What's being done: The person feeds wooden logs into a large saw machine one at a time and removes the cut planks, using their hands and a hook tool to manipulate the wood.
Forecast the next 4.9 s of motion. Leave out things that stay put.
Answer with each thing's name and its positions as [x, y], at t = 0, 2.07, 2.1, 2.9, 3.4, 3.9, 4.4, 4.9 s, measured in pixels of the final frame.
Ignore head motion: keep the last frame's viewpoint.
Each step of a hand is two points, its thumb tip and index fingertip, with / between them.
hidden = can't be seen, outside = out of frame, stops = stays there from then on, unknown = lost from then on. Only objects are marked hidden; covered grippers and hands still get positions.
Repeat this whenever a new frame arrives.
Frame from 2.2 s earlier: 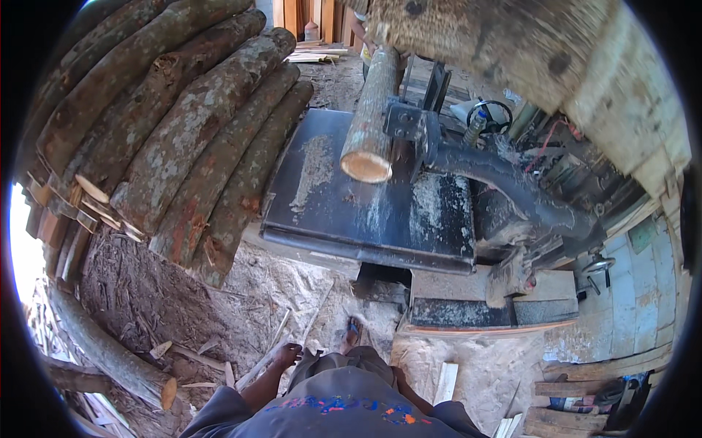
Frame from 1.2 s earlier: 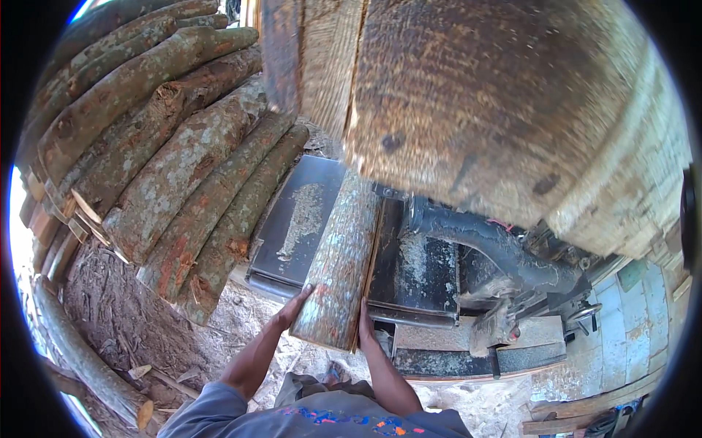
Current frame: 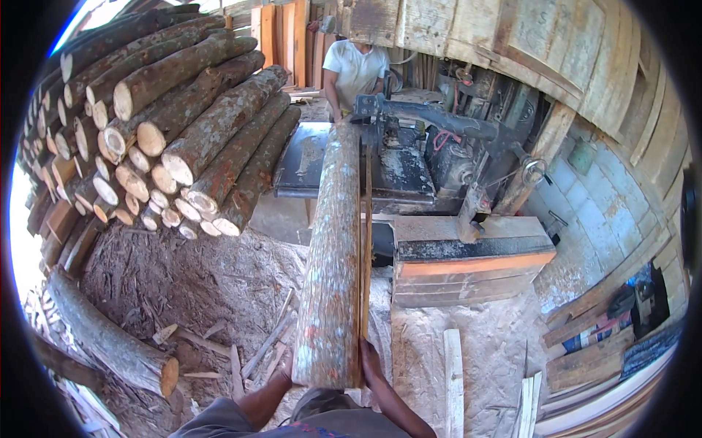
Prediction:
mottled bark-covered log: [333, 252] [415, 104] [415, 104] [415, 104] [415, 104] [351, 85] [351, 97] [347, 131]
long bark-faced slab: hidden hidden hidden hidden hidden [363, 181] [365, 185] [365, 208]
left hand: [296, 332]/[323, 336] [384, 342]/[379, 335] [372, 325]/[366, 319] [309, 338]/[306, 340] [325, 223]/[325, 232] [324, 176]/[331, 185] [321, 211]/[330, 217] [323, 259]/[322, 246]
right hand: [362, 340]/[360, 343] [402, 425]/[403, 423] [399, 412]/[399, 410] [390, 326]/[390, 327] [378, 232]/[378, 238] [365, 172]/[365, 184] [367, 207]/[366, 215] [367, 251]/[366, 253]

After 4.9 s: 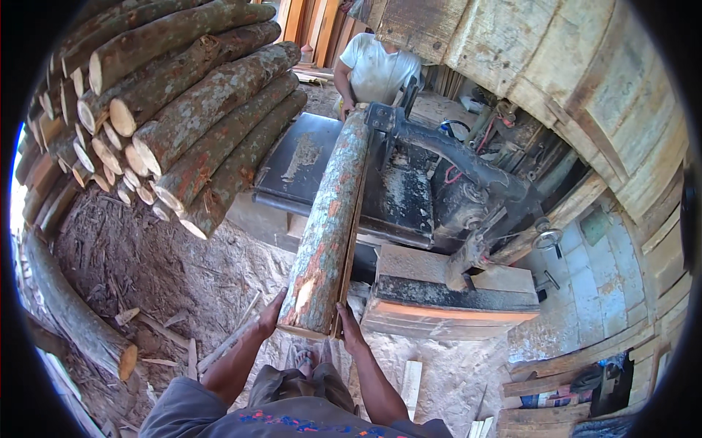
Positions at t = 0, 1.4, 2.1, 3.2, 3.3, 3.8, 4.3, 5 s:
mottled bark-covered log: [332, 214] [292, 328] [376, 100] [376, 100] [376, 100] [376, 100] [376, 100] [364, 158]
long bark-faced slab: [353, 232] [381, 317] [368, 297] [272, 173] stops
left hand: [289, 306]/[291, 288] [253, 386]/[278, 393] [334, 262]/[335, 259] [226, 421]/[229, 425] [232, 396]/[235, 400] [236, 250]/[239, 258] [298, 283]/[295, 288] [331, 209]/[332, 212]
right hand: [340, 305]/[341, 299] [402, 432]/outside outside [272, 301]/[271, 304] [299, 328]/[298, 331] [385, 367]/[383, 370] [374, 303]/[376, 302] [378, 212]/[369, 217]

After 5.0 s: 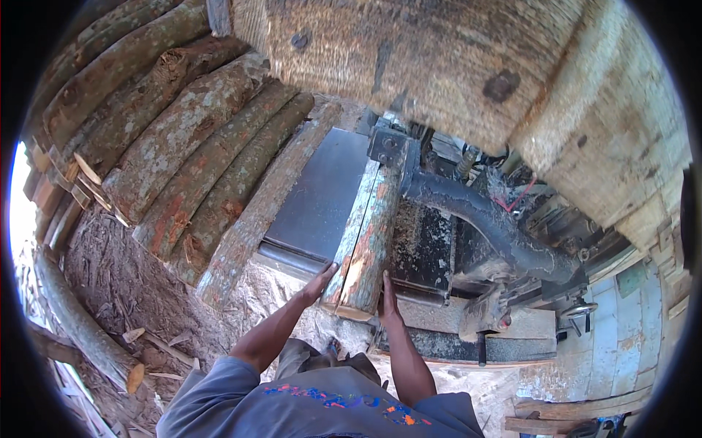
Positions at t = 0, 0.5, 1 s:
mottled bark-covered log: [369, 224] [363, 285] [336, 355]
left hand: [333, 266]/[337, 263] [320, 325]/[328, 320] [296, 369]/[307, 362]
right hand: [389, 274]/[381, 272] [376, 342]/[364, 333] [356, 390]/[348, 375]

